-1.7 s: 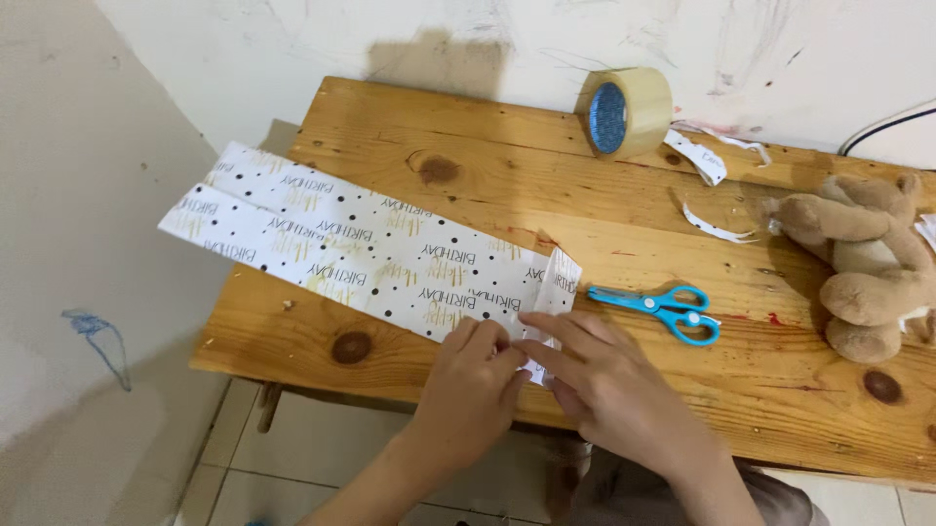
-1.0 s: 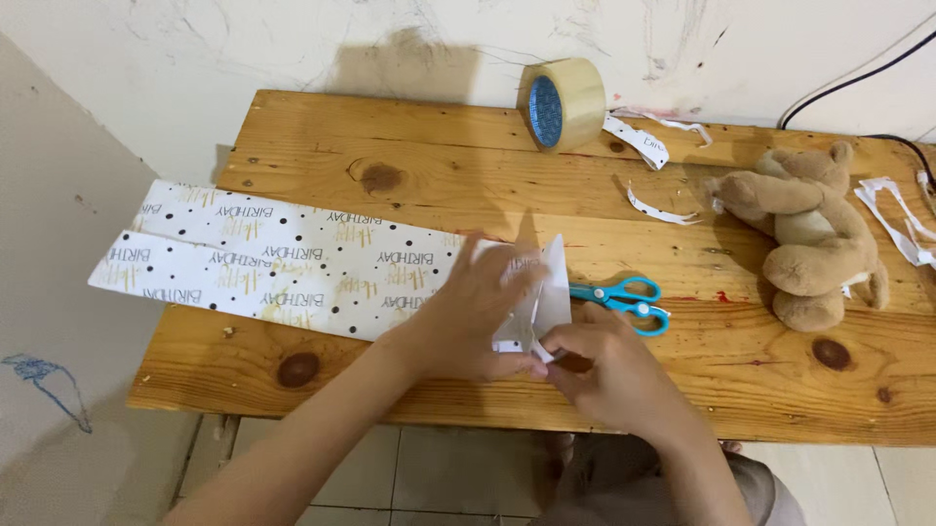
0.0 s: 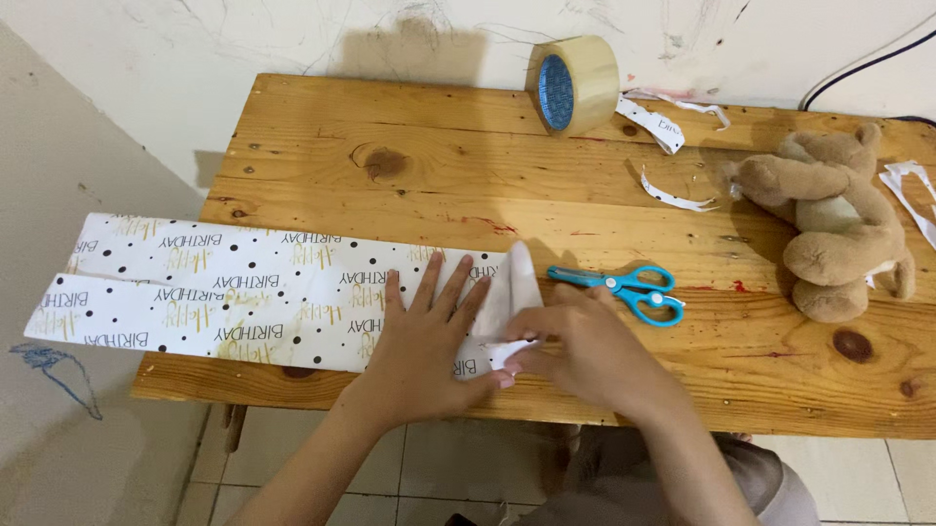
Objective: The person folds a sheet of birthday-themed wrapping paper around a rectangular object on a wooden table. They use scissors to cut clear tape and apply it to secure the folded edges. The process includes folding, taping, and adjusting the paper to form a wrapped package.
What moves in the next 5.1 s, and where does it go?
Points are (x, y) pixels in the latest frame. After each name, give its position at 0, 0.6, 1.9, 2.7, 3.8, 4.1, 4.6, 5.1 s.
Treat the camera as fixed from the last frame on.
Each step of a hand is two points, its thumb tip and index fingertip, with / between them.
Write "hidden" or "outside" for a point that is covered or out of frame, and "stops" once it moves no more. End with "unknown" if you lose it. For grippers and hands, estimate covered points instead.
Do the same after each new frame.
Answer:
birthday wrapping paper: (285, 298) (282, 298) (285, 314) (305, 311) (302, 310) (300, 313) (304, 306) (307, 303)
left hand: (507, 383)/(477, 281) (500, 316)/(475, 272) (495, 278)/(504, 264) (511, 297)/(530, 259) (521, 301)/(522, 262) (514, 306)/(527, 270) (506, 295)/(521, 272) (497, 296)/(523, 285)
right hand: (517, 369)/(508, 341) (509, 350)/(506, 331) (527, 276)/(519, 252) (566, 262)/(557, 244) (547, 294)/(529, 268) (557, 299)/(535, 279) stops

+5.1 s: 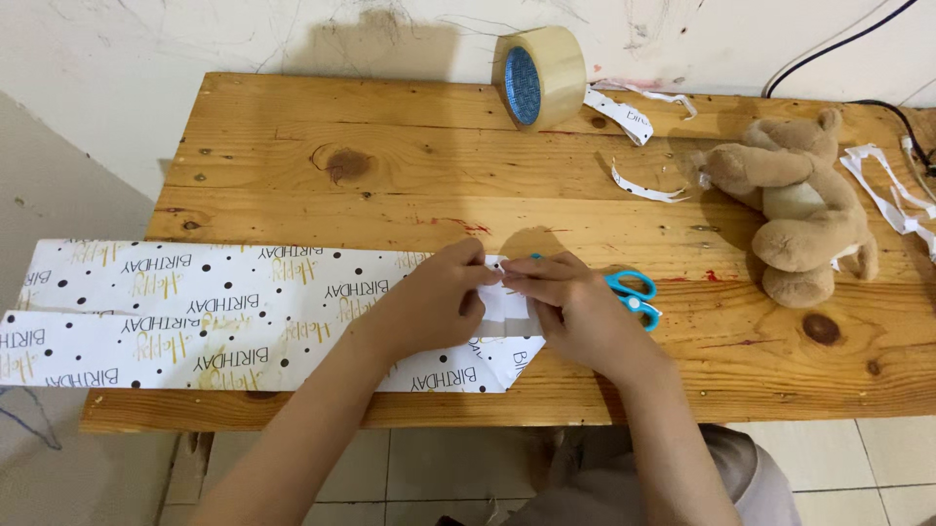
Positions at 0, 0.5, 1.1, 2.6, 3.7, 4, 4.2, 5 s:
birthday wrapping paper: (271, 317) (267, 320) (270, 323) (283, 317) (283, 313) (300, 309) (373, 256) (333, 267)
left hand: (472, 298)/(498, 285) (469, 317)/(493, 286) (475, 327)/(487, 290) (482, 336)/(497, 277) (460, 320)/(473, 268) (467, 413)/(461, 334) (411, 387)/(427, 320) (394, 491)/(404, 422)
right hand: (537, 303)/(506, 282) (533, 300)/(504, 284) (546, 340)/(530, 304) (499, 422)/(508, 350) (502, 296)/(495, 278) (501, 325)/(509, 303) (500, 354)/(521, 342) (480, 432)/(425, 393)

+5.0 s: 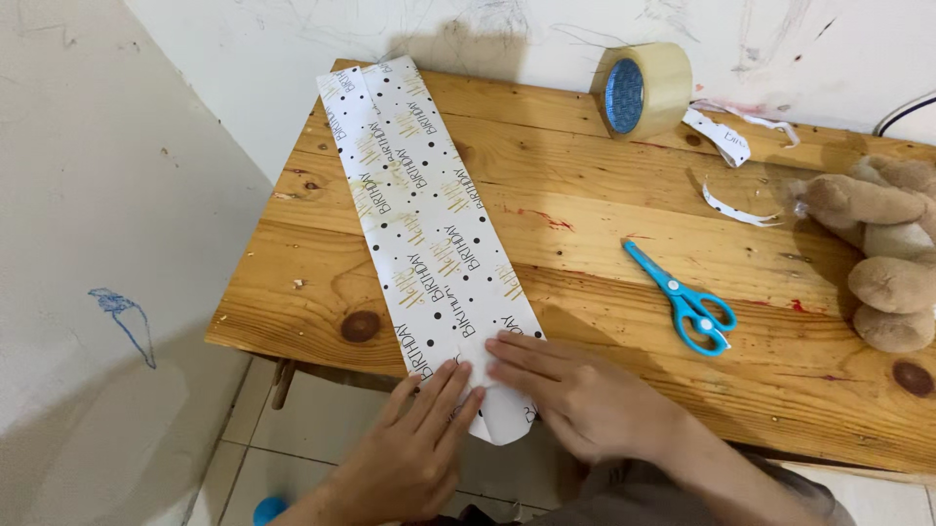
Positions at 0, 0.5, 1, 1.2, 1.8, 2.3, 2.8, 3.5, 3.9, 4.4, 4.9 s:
birthday wrapping paper: (427, 237) (431, 236) (404, 234) (395, 254) (327, 293) (379, 215) (373, 216) (376, 223) (381, 219) (379, 216) (383, 209)
left hand: (450, 451)/(470, 387) (444, 417)/(466, 374) (380, 413)/(390, 383) (394, 447)/(411, 413) (468, 442)/(480, 413) (458, 377)/(458, 353) (506, 373)/(498, 329) (543, 386)/(505, 327) (500, 391)/(506, 357) (521, 368)/(503, 359) (498, 342)/(484, 332)
right hand: (540, 410)/(494, 362) (527, 452)/(498, 363) (518, 399)/(490, 361) (533, 405)/(502, 372) (553, 341)/(523, 316) (560, 305)/(530, 280) (572, 325)/(535, 310) (550, 327)/(510, 288) (576, 332)/(533, 311) (549, 332)/(534, 323) (533, 319)/(533, 311)

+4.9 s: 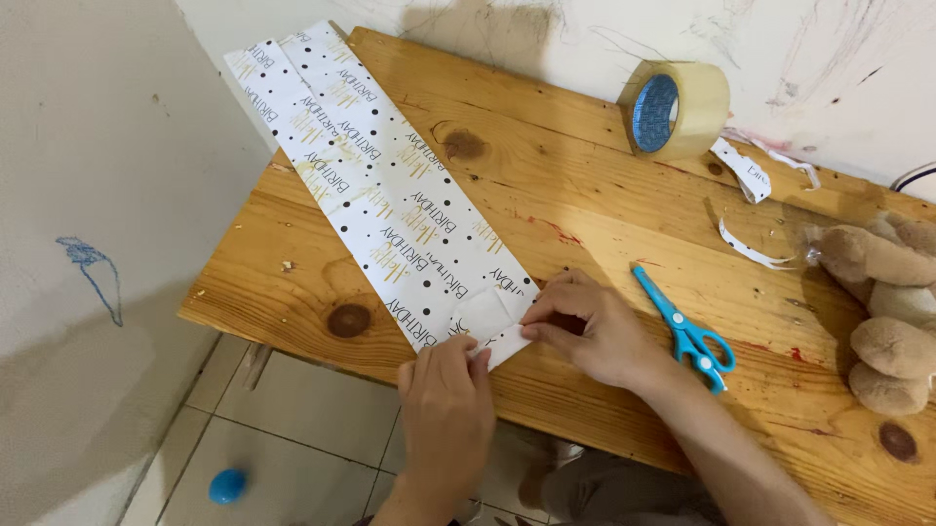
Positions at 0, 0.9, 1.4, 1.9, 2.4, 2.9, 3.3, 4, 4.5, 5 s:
left hand: (486, 355)/(472, 343) (485, 381)/(492, 345) (492, 438)/(490, 371) (489, 386)/(481, 378) (473, 347)/(453, 290) (467, 337)/(464, 333) (459, 351)/(480, 332) (453, 364)/(470, 326) (480, 400)/(467, 346) (513, 399)/(487, 325)
right hand: (526, 334)/(527, 325) (531, 341)/(519, 330) (540, 397)/(519, 341) (515, 338)/(527, 333) (493, 334)/(487, 282) (503, 322)/(492, 308) (525, 337)/(492, 324) (533, 350)/(492, 314) (511, 313)/(509, 285) (504, 304)/(517, 288)

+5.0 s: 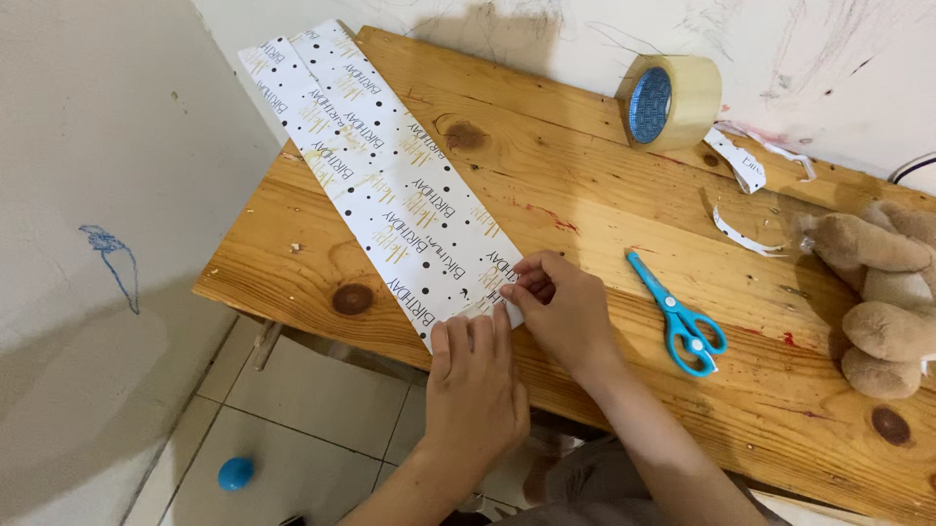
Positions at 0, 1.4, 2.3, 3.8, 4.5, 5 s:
birthday wrapping paper: (385, 193) (394, 193) (395, 190) (396, 193) (401, 180) (413, 184)
roll of clear tape: (673, 101) (673, 101) (673, 101) (673, 101) (672, 96) (706, 110)
left hand: (514, 378)/(489, 306) (515, 391)/(479, 315) (446, 340)/(432, 267) (518, 390)/(487, 310) (550, 319)/(520, 287) (522, 231)/(494, 188)
right hand: (505, 287)/(518, 272) (516, 323)/(503, 274) (505, 321)/(507, 293) (520, 328)/(511, 293) (643, 138)/(746, 95) (728, 162)/(724, 149)

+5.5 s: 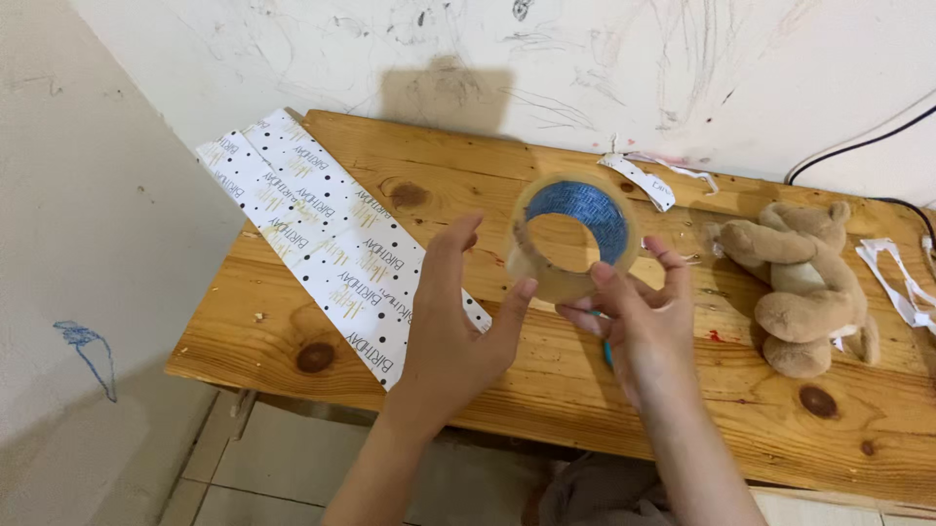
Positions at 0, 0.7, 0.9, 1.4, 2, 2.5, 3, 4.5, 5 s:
roll of clear tape: (572, 234) (558, 249) (560, 256) (557, 261) (569, 260) (571, 245) (590, 252) (553, 228) (557, 223)
blue scissors: (608, 348) (608, 348) (608, 348) (608, 348) (608, 348) (608, 348) (608, 348) (608, 348) (603, 319)
left hand: (528, 288)/(478, 220) (494, 274)/(473, 245) (483, 291)/(470, 258) (539, 286)/(511, 233) (508, 266)/(509, 256) (509, 256)/(514, 252) (507, 263)/(505, 257) (479, 261)/(492, 261) (489, 265)/(499, 276)
right hand: (600, 271)/(643, 241) (595, 273)/(638, 251) (622, 261)/(600, 262) (610, 268)/(581, 275) (598, 274)/(602, 270) (579, 291)/(575, 259) (579, 303)/(592, 256) (609, 310)/(635, 305) (609, 355)/(628, 345)

